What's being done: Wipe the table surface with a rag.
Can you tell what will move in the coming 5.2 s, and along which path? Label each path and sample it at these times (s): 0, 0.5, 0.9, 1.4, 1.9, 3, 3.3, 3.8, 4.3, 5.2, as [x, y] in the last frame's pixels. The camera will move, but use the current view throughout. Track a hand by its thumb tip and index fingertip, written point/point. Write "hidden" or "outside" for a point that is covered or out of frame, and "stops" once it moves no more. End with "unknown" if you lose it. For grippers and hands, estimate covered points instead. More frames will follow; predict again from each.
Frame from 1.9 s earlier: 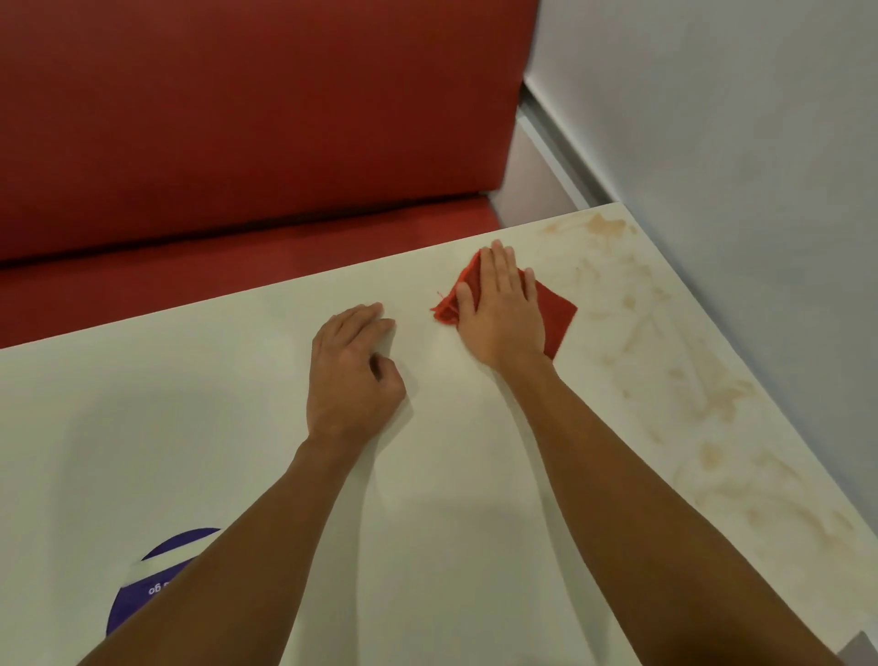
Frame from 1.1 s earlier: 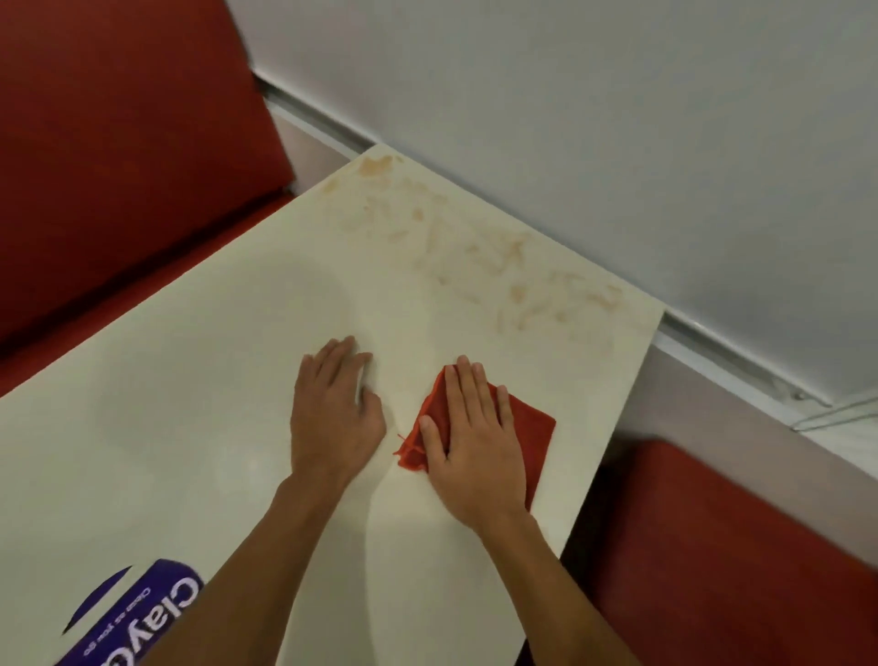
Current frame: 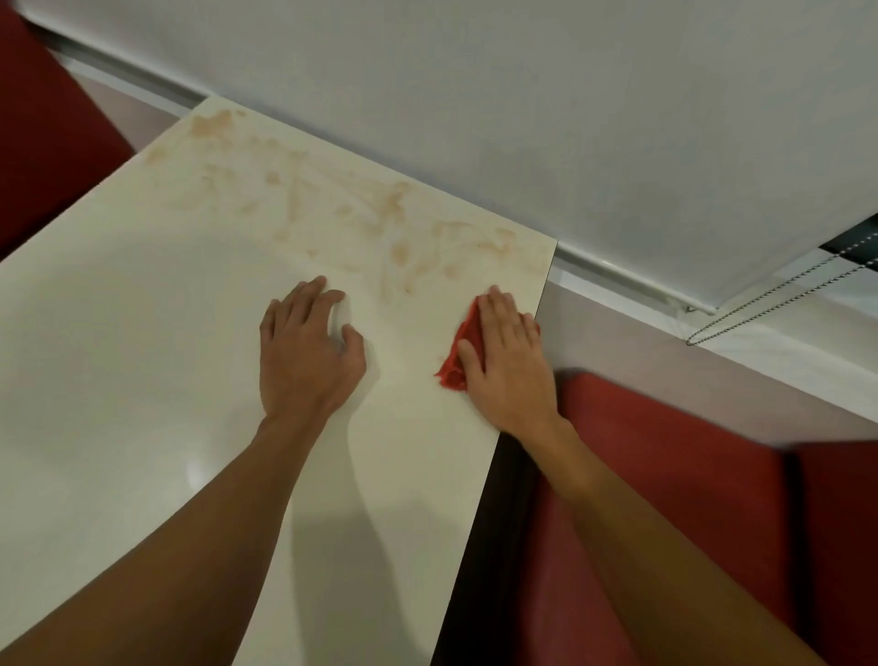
red rag: [483, 346] [496, 311] [495, 326] [485, 352] [485, 334] [493, 323] [508, 272] [485, 305] [460, 330] [462, 341]
right hand: [467, 339]/[492, 297] [486, 300]/[519, 270] [482, 315]/[512, 281] [466, 341]/[491, 300] [466, 325]/[494, 288] [475, 316]/[491, 278] [475, 258]/[497, 227] [455, 286]/[491, 255] [411, 312]/[438, 271] [413, 337]/[430, 287]

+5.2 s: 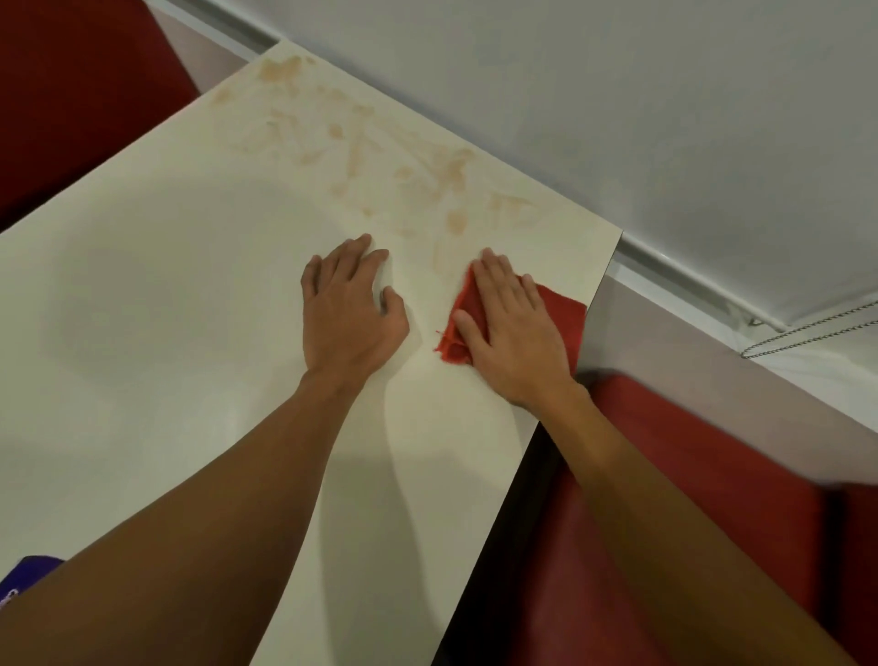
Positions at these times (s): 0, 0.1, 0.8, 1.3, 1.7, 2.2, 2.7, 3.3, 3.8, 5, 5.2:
red rag: [512, 321] [522, 309] [503, 320] [505, 297] [480, 292] [449, 267] [414, 267] [532, 289] [560, 260] [548, 239] [507, 231]
left hand: [385, 293]/[380, 253] [382, 293]/[377, 252] [376, 296]/[372, 255] [339, 276]/[334, 249] [317, 286]/[316, 252] [317, 289]/[317, 251] [309, 290]/[311, 252] [373, 257]/[357, 222] [380, 247]/[366, 219] stops
right hand: [462, 310]/[485, 261] [480, 286]/[514, 247] [447, 318]/[460, 263] [455, 279]/[477, 233] [431, 284]/[443, 235] [396, 249]/[421, 207] [357, 259]/[368, 212] [493, 258]/[528, 226] [534, 238]/[562, 207] [509, 218]/[528, 183] [464, 212]/[481, 175]

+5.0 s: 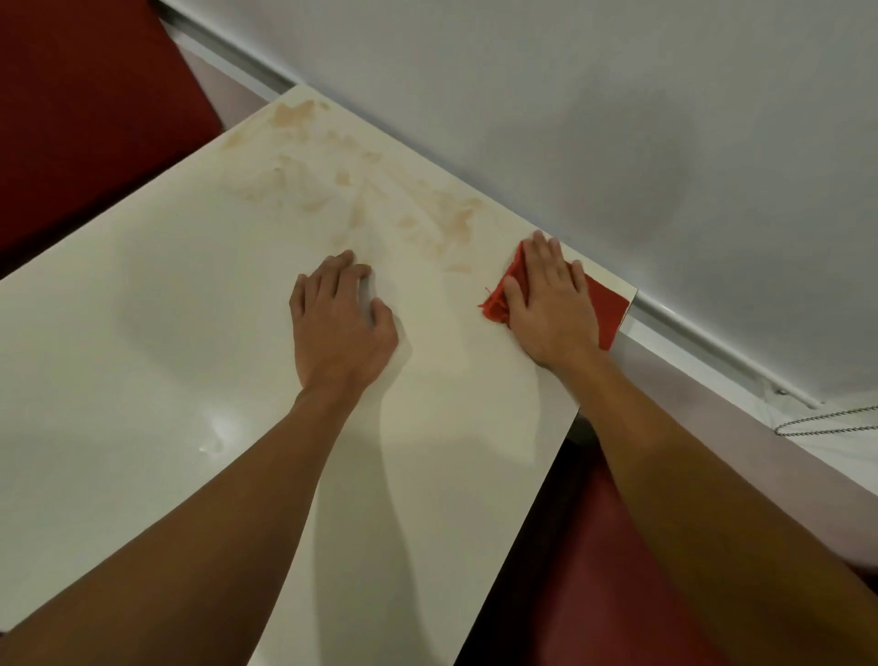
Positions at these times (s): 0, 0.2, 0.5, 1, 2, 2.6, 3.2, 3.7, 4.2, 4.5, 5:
red rag: [554, 299] [511, 289] [522, 272] [500, 277] [507, 252] [479, 286] [460, 327] [465, 292] [479, 285] [449, 237] [464, 240]
left hand: [374, 304]/[366, 275] [374, 305]/[365, 275] [374, 306]/[364, 274] [374, 305]/[364, 274] [370, 306]/[362, 274] [307, 299]/[297, 265] [307, 301]/[301, 268] [307, 297]/[301, 265] [308, 298]/[300, 266] [310, 274]/[300, 247] [315, 264]/[303, 236]
right hand: [513, 277]/[536, 239] [465, 269]/[487, 229] [479, 246]/[509, 213] [453, 259]/[471, 219] [464, 232]/[483, 197] [429, 267]/[455, 226] [406, 326]/[408, 273] [417, 281]/[431, 236] [431, 263]/[456, 225] [402, 224]/[417, 187] [418, 240]/[421, 196]

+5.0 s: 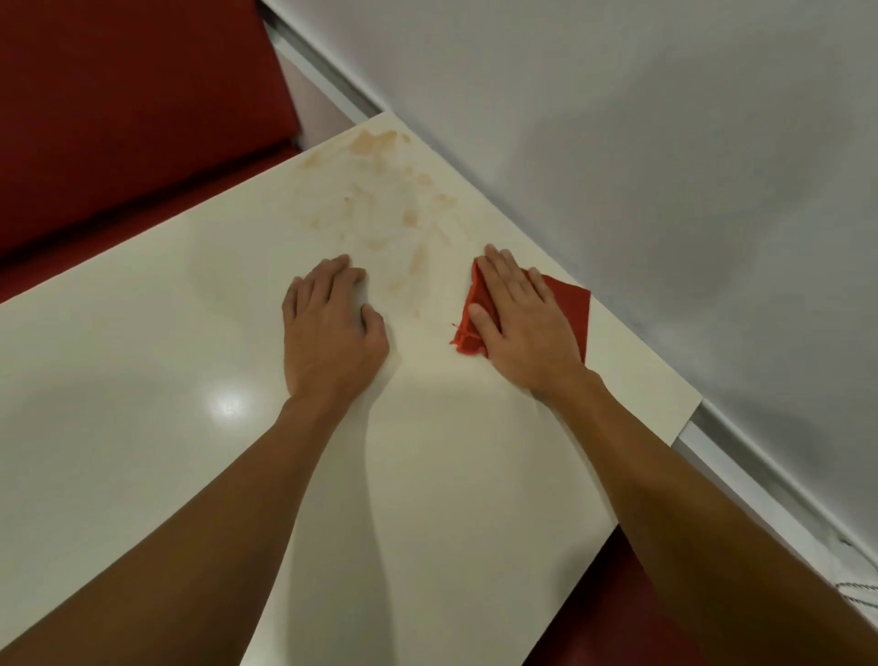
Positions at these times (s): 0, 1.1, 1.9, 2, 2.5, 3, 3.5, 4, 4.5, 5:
red rag: [524, 312] [490, 257] [477, 246] [470, 264] [474, 322] [448, 312] [431, 290] [455, 282] [470, 245] [446, 210]
left hand: [365, 311]/[359, 277] [362, 311]/[356, 278] [361, 312]/[356, 279] [359, 313]/[355, 278] [327, 338]/[326, 299] [323, 338]/[322, 302] [322, 335]/[323, 299] [323, 270]/[312, 239] stops
right hand: [476, 303]/[487, 255] [445, 236]/[465, 198] [430, 227]/[441, 187] [425, 259]/[421, 217] [425, 290]/[456, 250] [395, 284]/[428, 244] [375, 268]/[402, 225] [403, 281]/[404, 233] [420, 241]/[424, 196] [399, 188]/[421, 153]

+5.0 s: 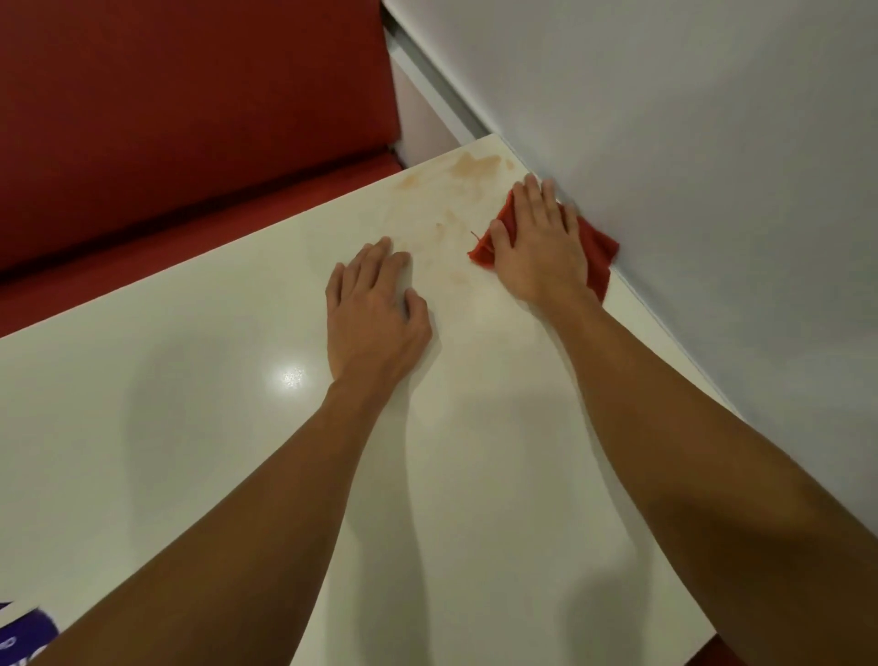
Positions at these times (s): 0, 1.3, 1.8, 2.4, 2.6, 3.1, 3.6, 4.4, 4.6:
red rag: [543, 247] [507, 213] [521, 269] [499, 311] [528, 354] [528, 310] [513, 283] [503, 252] [476, 268]
left hand: [410, 291]/[402, 256] [416, 292]/[402, 256] [409, 303]/[402, 261] [372, 318]/[369, 277] [368, 319]/[368, 279] [366, 319]/[368, 278] [364, 317]/[368, 277] [356, 309]/[358, 273] [358, 277]/[354, 246]
right hand: [498, 219]/[526, 182] [462, 202]/[471, 159] [472, 258]/[480, 213] [446, 285]/[480, 242] [472, 336]/[497, 283] [473, 279]/[513, 238] [461, 241]/[513, 213] [447, 232]/[475, 189] [421, 271]/[424, 218]

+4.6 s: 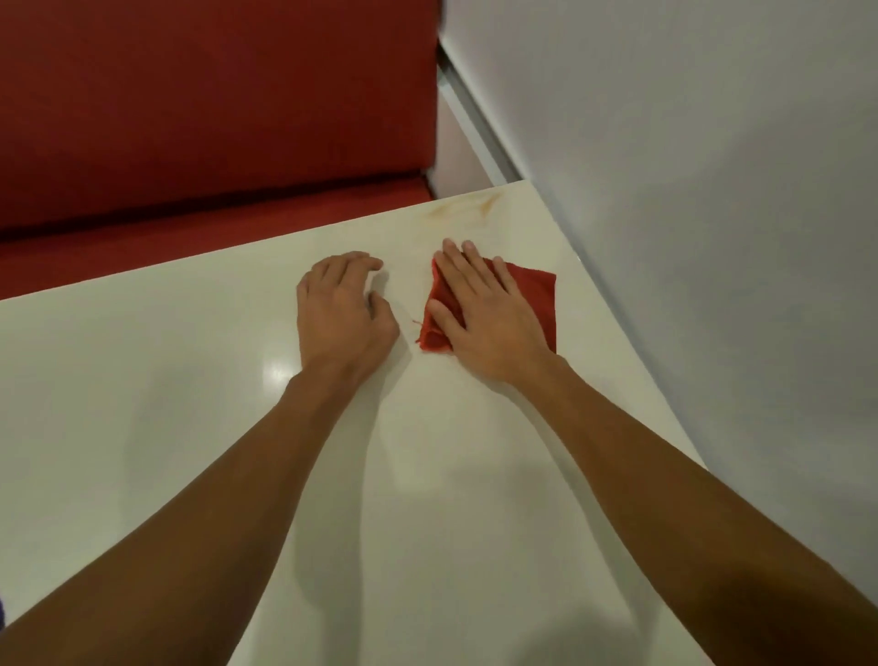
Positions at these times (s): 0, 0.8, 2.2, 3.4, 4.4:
red rag: [490, 308] [501, 304] [524, 277] [476, 272] [533, 250]
left hand: [374, 297]/[375, 266] [382, 259]/[369, 222] [380, 264]/[371, 224] [361, 271]/[357, 233] [360, 273]/[358, 236]
right hand: [436, 301]/[447, 251] [452, 296]/[459, 246] [478, 262]/[496, 220] [428, 262]/[437, 218] [496, 220]/[530, 193]

